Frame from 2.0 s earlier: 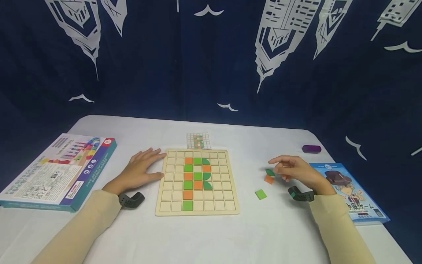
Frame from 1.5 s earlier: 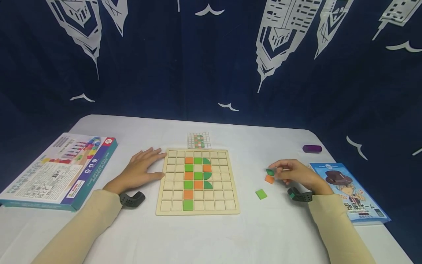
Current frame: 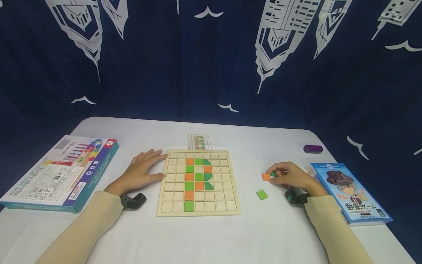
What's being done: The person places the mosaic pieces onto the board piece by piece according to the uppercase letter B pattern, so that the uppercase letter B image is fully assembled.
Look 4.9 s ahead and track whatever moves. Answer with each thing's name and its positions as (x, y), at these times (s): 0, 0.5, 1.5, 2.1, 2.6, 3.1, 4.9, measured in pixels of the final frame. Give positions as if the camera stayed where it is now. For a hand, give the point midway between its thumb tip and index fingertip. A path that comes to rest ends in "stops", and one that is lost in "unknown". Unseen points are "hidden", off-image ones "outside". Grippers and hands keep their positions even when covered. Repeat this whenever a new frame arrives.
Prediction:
orange square tile: (266, 177) (264, 172) (246, 176) (233, 183) (220, 195) (209, 200) (200, 205)
right hand: (272, 179) (270, 174) (255, 177) (241, 185) (228, 197) (216, 202) (208, 208)

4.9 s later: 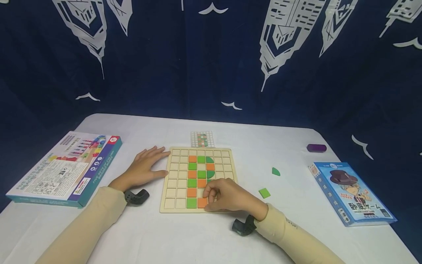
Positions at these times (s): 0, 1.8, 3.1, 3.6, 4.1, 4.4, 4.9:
dark green quarter-circle tile: (276, 172) (276, 172) (276, 170) (276, 172) (269, 168) (263, 166) (249, 167)
right hand: (211, 205) (275, 161) (279, 171) (279, 170) (272, 167) (267, 166) (255, 167)

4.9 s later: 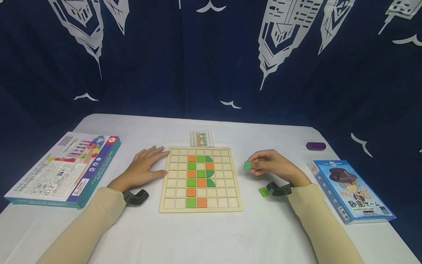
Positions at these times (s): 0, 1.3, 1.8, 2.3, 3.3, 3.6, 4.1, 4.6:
dark green quarter-circle tile: (248, 166) (215, 193) (212, 201) stops
right hand: (254, 166) (224, 192) (219, 200) (220, 201) (233, 190) (250, 184) (269, 182) (271, 187)

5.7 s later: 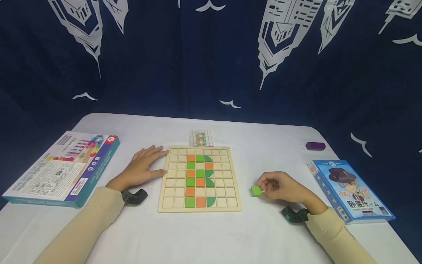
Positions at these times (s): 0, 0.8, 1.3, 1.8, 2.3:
light green square tile: (256, 191) (229, 197) (217, 195) (213, 191) (211, 191)
right hand: (265, 193) (238, 199) (226, 198) (223, 193) (219, 193)

